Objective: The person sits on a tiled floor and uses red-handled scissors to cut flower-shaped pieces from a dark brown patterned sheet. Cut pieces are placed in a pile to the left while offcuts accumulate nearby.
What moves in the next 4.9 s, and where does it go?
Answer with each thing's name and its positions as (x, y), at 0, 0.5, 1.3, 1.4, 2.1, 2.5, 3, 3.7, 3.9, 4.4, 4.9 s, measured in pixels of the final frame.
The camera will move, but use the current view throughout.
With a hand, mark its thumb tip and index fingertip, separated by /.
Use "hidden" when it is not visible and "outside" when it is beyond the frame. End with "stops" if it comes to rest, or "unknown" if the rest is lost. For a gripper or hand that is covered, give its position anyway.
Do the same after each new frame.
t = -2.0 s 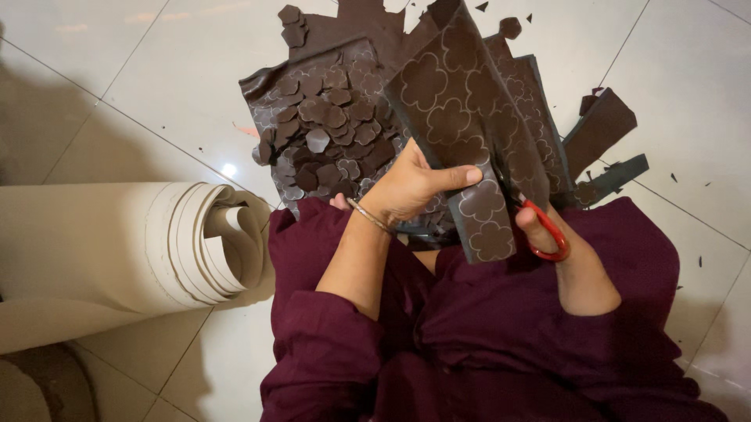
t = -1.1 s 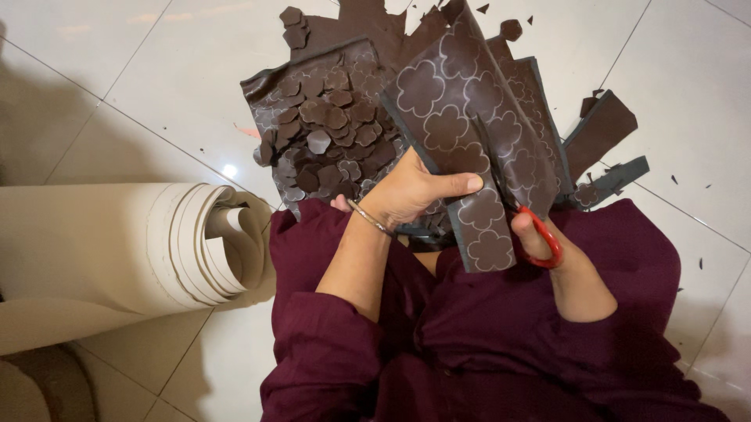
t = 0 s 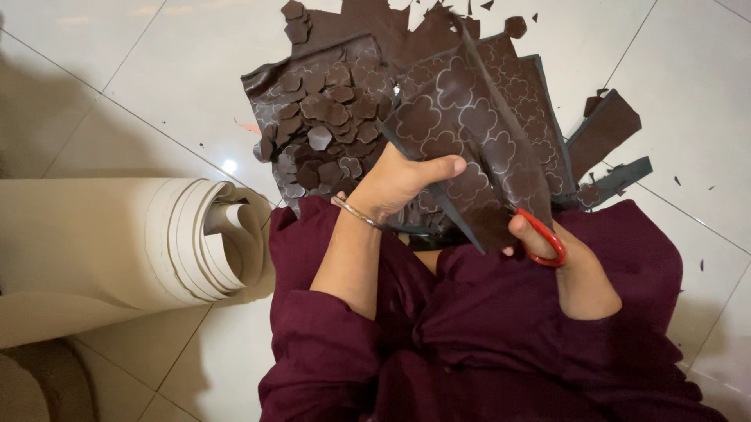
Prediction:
red-handled scissors: (519, 213) (518, 215) (510, 213) (511, 214) (506, 213) (504, 213) (503, 211) (498, 209) (499, 207) stops
brown flower-patterned sheet: (475, 141) (482, 140) (484, 141) (485, 142) (491, 150) (494, 153) (500, 155) (505, 162) stops
left hand: (459, 166)/(459, 135) (459, 172)/(459, 138) (467, 175)/(465, 143) (467, 176)/(465, 146) (470, 186)/(473, 139) (472, 194)/(474, 151) (473, 202)/(487, 158) (472, 209)/(500, 152) (470, 211)/(499, 151) (469, 213)/(502, 165) (462, 217)/(500, 159)
right hand: (518, 240)/(508, 227) (519, 223)/(514, 240) (526, 226)/(492, 233) (525, 227)/(496, 234) (525, 227)/(492, 234) (527, 228)/(486, 232) (528, 230)/(493, 235) (537, 231)/(485, 229) (538, 229)/(478, 221) (547, 232)/(483, 229) (549, 228)/(491, 242)

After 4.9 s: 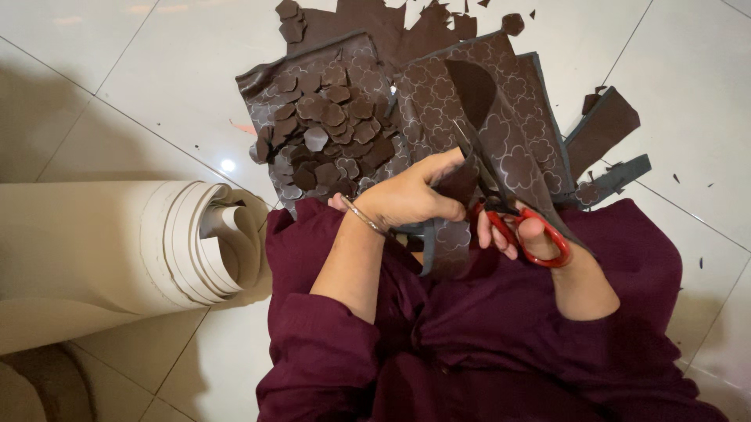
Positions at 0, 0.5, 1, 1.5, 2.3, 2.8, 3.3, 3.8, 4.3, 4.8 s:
red-handled scissors: (501, 203) (522, 168) (568, 147) (579, 148) (552, 162) (538, 155) (478, 185) (483, 181) stops
brown flower-patterned sheet: (509, 162) (520, 94) stops
brown flower-patterned strip: hidden (432, 136) (432, 125) (445, 125) (459, 132) (432, 118) (433, 118) (446, 125) (455, 126) (454, 125)
left hand: (461, 216)/(498, 158) (462, 137)/(469, 99) (441, 115)/(441, 73) (475, 150)/(474, 135) (492, 148)/(490, 109) (451, 116)/(450, 90) (445, 113)/(441, 86) (458, 122)/(456, 95) stops
right hand: (548, 227)/(490, 241) (508, 188)/(494, 181) (519, 162)/(520, 162) (528, 158)/(531, 153) (511, 166)/(502, 159) (519, 159)/(493, 161) (476, 201)/(444, 197) (504, 199)/(461, 214) (519, 206)/(460, 214) (505, 202)/(473, 222)

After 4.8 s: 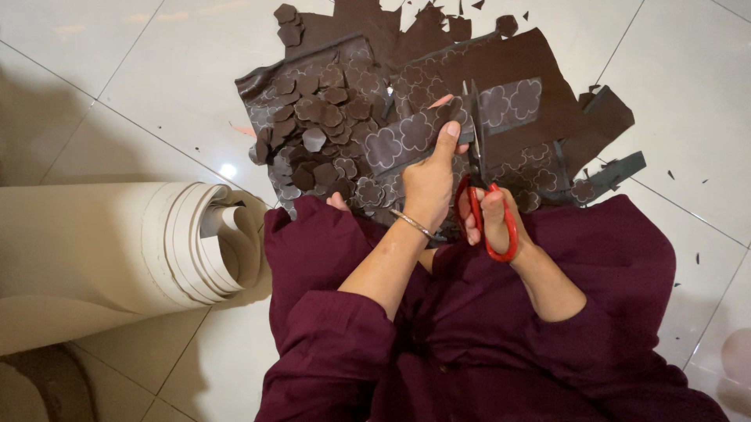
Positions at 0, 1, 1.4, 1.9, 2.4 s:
red-handled scissors: (480, 179) (554, 150) (520, 161) (480, 184) (482, 183)
brown flower-patterned strip: (451, 125) (464, 138) (436, 111) (447, 115) (457, 119)
left hand: (454, 123)/(450, 100) (478, 146)/(499, 134) (440, 115)/(444, 95) (456, 123)/(452, 93) (464, 126)/(459, 95)
right hand: (501, 200)/(471, 221) (510, 162)/(520, 174) (508, 166)/(484, 167) (484, 200)/(449, 194) (492, 201)/(453, 195)

